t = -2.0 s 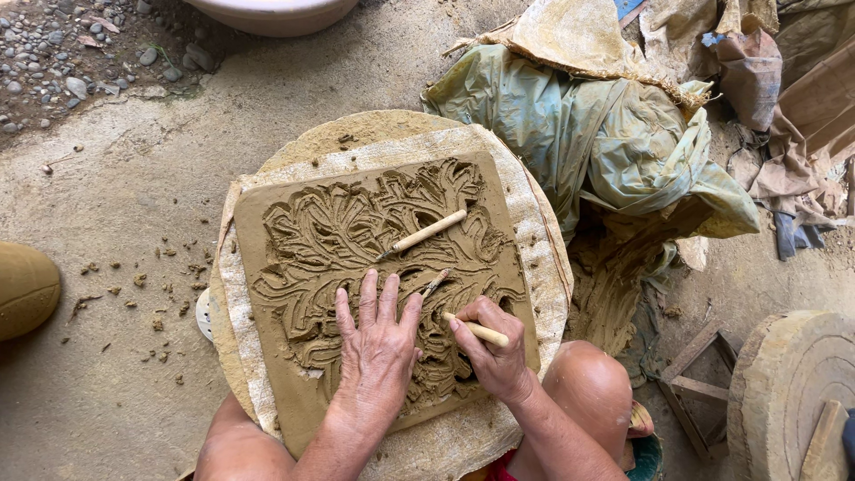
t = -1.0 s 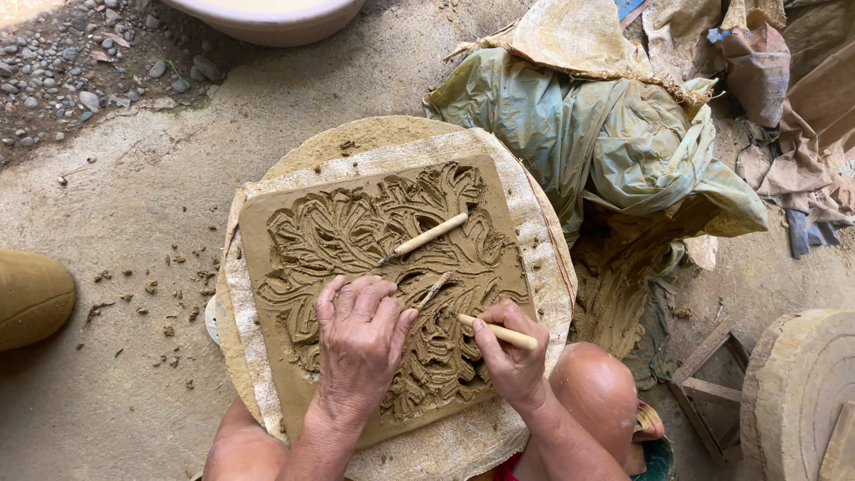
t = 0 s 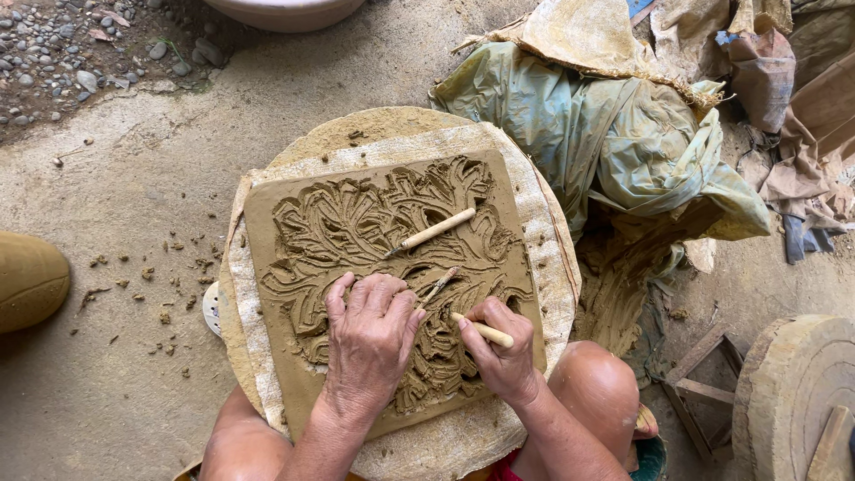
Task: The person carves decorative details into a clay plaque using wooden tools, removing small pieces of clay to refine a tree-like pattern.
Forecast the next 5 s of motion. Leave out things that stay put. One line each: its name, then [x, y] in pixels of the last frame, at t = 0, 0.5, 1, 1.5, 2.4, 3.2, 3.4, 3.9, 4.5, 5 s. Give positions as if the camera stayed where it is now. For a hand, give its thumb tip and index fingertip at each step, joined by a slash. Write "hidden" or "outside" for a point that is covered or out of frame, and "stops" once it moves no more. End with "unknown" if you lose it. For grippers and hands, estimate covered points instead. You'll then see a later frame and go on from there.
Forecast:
wooden-handled carving tool: [482, 330] [485, 324] [517, 322] [493, 326] [502, 312] [509, 318] [499, 329] [512, 330] [488, 332] [483, 335]
left hand: [422, 312]/[413, 297] [425, 315]/[415, 298] [434, 322]/[427, 299] [434, 333]/[438, 324] [436, 331]/[446, 313] [349, 296]/[345, 293] [440, 327]/[436, 301] [409, 323]/[425, 308] [348, 301]/[327, 273] [352, 303]/[331, 273]
right hand: [464, 317]/[467, 325] [467, 313]/[466, 324] [498, 310]/[497, 318] [478, 315]/[479, 323] [493, 302]/[491, 309] [491, 313]/[489, 317] [486, 339]/[484, 328] [509, 343]/[503, 330] [466, 319]/[469, 327] [461, 322]/[467, 334]

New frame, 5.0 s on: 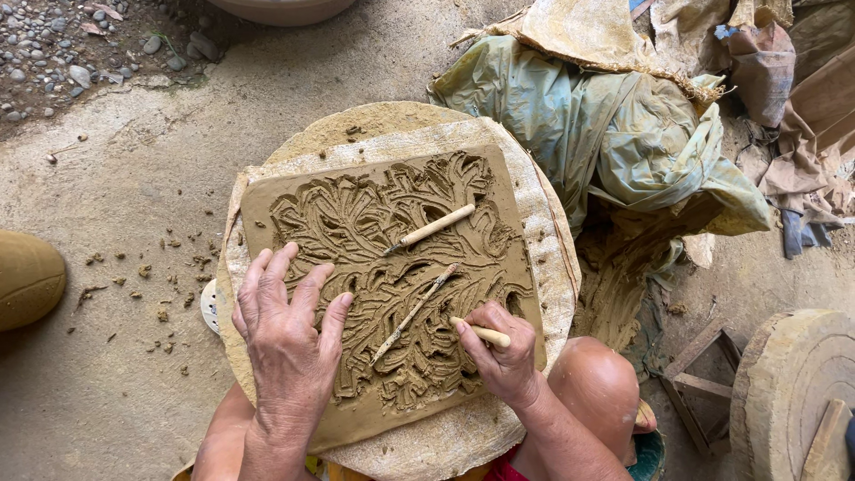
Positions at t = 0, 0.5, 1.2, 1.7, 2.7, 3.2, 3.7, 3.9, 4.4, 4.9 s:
wooden-handled carving tool: [481, 333] [477, 331] [500, 342] [500, 319] [489, 309] [485, 311] [480, 316] [512, 317] [521, 333] [510, 322]
left hand: [348, 302]/[327, 270] [353, 304]/[334, 274] [433, 333]/[425, 324] [324, 299]/[297, 267] [350, 305]/[327, 270] [356, 307]/[332, 270] [358, 305]/[333, 268] [380, 300]/[363, 272] [442, 329]/[440, 310] [281, 288]/[233, 254]
right hand: [459, 319]/[465, 331] [456, 320]/[459, 322] [492, 359]/[488, 341] [482, 308]/[481, 313] [469, 300]/[472, 307] [465, 300]/[468, 310] [463, 309]/[465, 318] [495, 311]/[493, 312] [522, 344]/[513, 324] [490, 309]/[495, 316]

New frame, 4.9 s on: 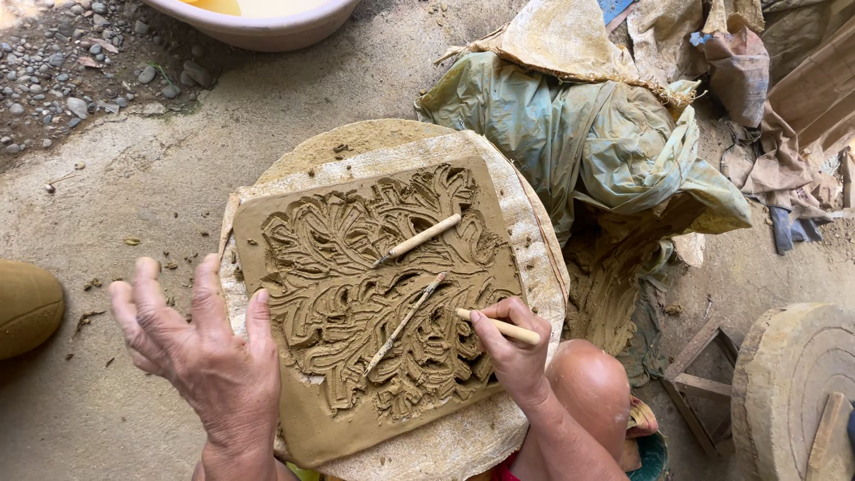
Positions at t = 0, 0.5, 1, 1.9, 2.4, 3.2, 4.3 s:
wooden-handled carving tool: [497, 325] [482, 325] [470, 320] [468, 294] [479, 329] [515, 309] [457, 307]
left hand: [267, 303]/[218, 272] [298, 303]/[257, 269] [317, 304]/[282, 271] [331, 306]/[299, 268] [415, 336]/[417, 303] [268, 314]/[258, 289] [306, 312]/[265, 270]
right hand: [476, 313]/[481, 320] [465, 306]/[471, 322] [452, 309]/[465, 320] [452, 288]/[464, 301] [458, 335]/[457, 324] [489, 301]/[491, 310] [448, 303]/[460, 311]

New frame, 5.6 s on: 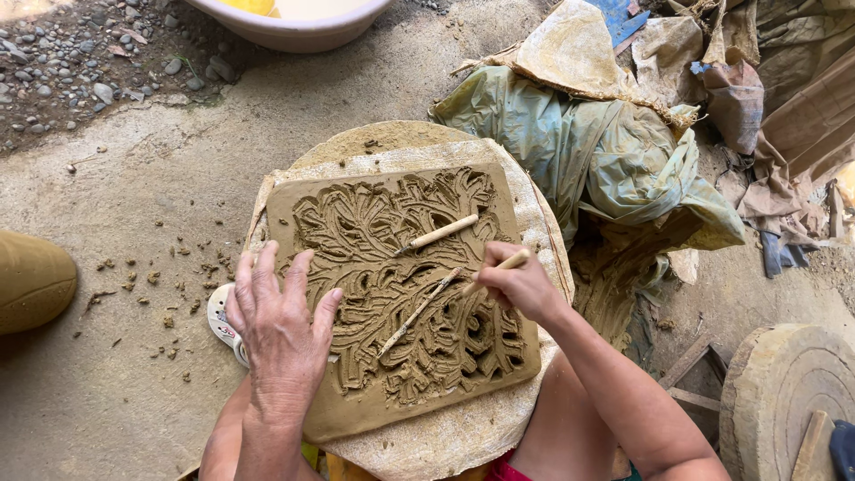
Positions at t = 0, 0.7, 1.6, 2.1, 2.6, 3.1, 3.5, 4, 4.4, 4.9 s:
wooden-handled carving tool: [497, 271] [540, 316] [384, 255] stops
wooden-handled carving tool with dark metal tip: [442, 232] [442, 232] [437, 242] [474, 293] [521, 316] [503, 309] [492, 315] [487, 322] [493, 314] [509, 318]
left hand: [340, 297]/[309, 258] [385, 291]/[382, 289] [381, 295]/[357, 258] [434, 316]/[433, 301] [404, 301]/[379, 259] [375, 302]/[366, 276] [378, 302]/[370, 275] [382, 302]/[374, 277] [384, 306]/[374, 278] [413, 312]/[407, 285]
right hand: [477, 272]/[493, 282] [524, 317]/[518, 300] [454, 232]/[457, 229] [485, 295]/[488, 283] [495, 320]/[492, 320] [480, 306]/[482, 306] [471, 304]/[474, 306] [466, 313]/[469, 315] [472, 306]/[475, 309] [481, 317]/[484, 316]

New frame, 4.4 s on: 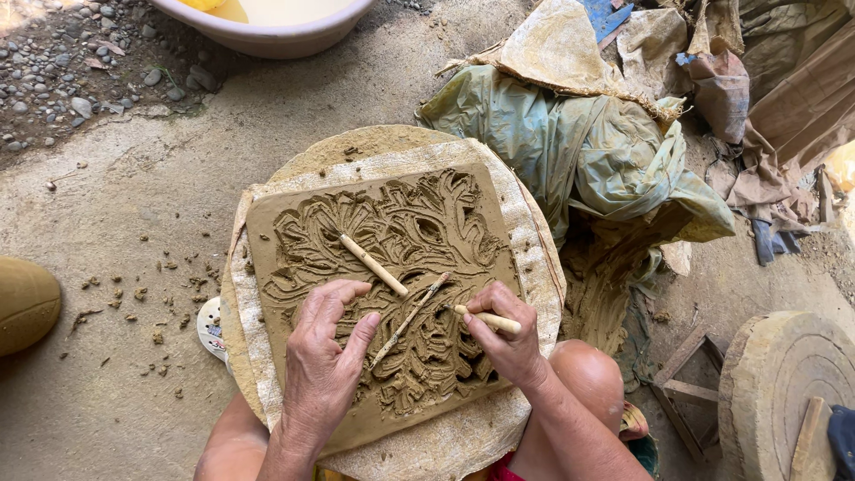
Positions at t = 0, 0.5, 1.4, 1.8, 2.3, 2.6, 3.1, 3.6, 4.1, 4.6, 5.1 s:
wooden-handled carving tool with dark metal tip: [488, 318] [504, 322] [486, 310] [480, 308] [492, 338] [513, 313] [475, 320] [461, 313] [495, 294] [506, 299] [457, 308]
left hand: [376, 317]/[365, 289] [405, 321]/[399, 294] [303, 307]/[254, 270] [315, 309]/[275, 272] [437, 342]/[422, 328] [346, 308]/[345, 279] [340, 313]/[316, 276] [346, 315]/[319, 276] [394, 312]/[374, 281] [332, 304]/[326, 271] [319, 300]/[295, 268]
right hand: [466, 311]/[469, 315] [475, 323]/[479, 321] [471, 303]/[473, 310] [463, 302]/[465, 310] [490, 357]/[480, 337] [490, 313]/[491, 313] [455, 308]/[467, 318] [445, 308]/[460, 318] [471, 302]/[477, 299] [483, 300]/[489, 307] [446, 309]/[451, 310]

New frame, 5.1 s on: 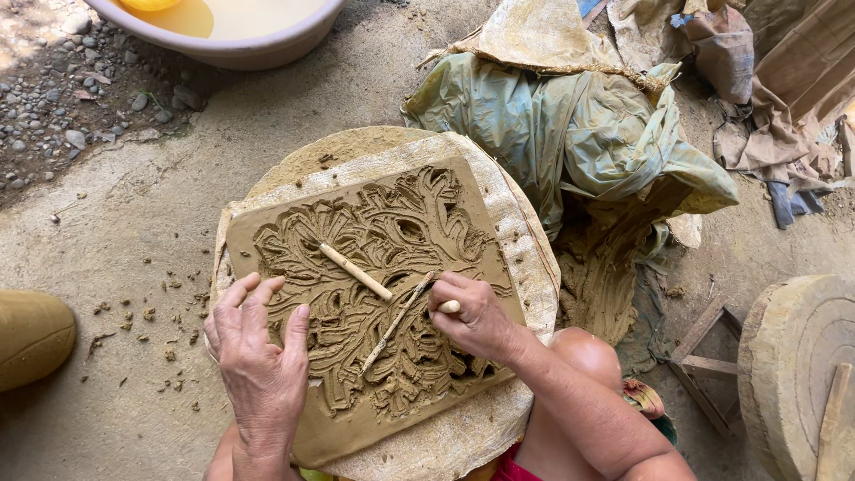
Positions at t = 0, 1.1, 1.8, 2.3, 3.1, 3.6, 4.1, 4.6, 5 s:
wooden-handled carving tool: [354, 270] [354, 270] [354, 270] [354, 270] [392, 288] [284, 286] [318, 299] [450, 314] [519, 308]
wooden-handled carving tool with dark metal tip: [448, 307] [452, 288] [466, 312] [422, 236] [452, 221] [451, 219] [403, 308] [418, 294] [399, 306]
left hand: [307, 311]/[279, 282] [328, 321]/[308, 293] [402, 321]/[393, 313] [344, 288]/[349, 267] [406, 299]/[397, 278] [299, 302]/[287, 282] [326, 311]/[325, 291] [415, 320]/[413, 290] [341, 326]/[340, 302]
right hand: [438, 309]/[443, 310] [435, 282]/[450, 298] [468, 324]/[458, 307] [435, 256]/[411, 245] [446, 303]/[441, 269] [461, 237]/[463, 223] [422, 295]/[410, 294] [441, 343]/[445, 343] [485, 317]/[486, 310]

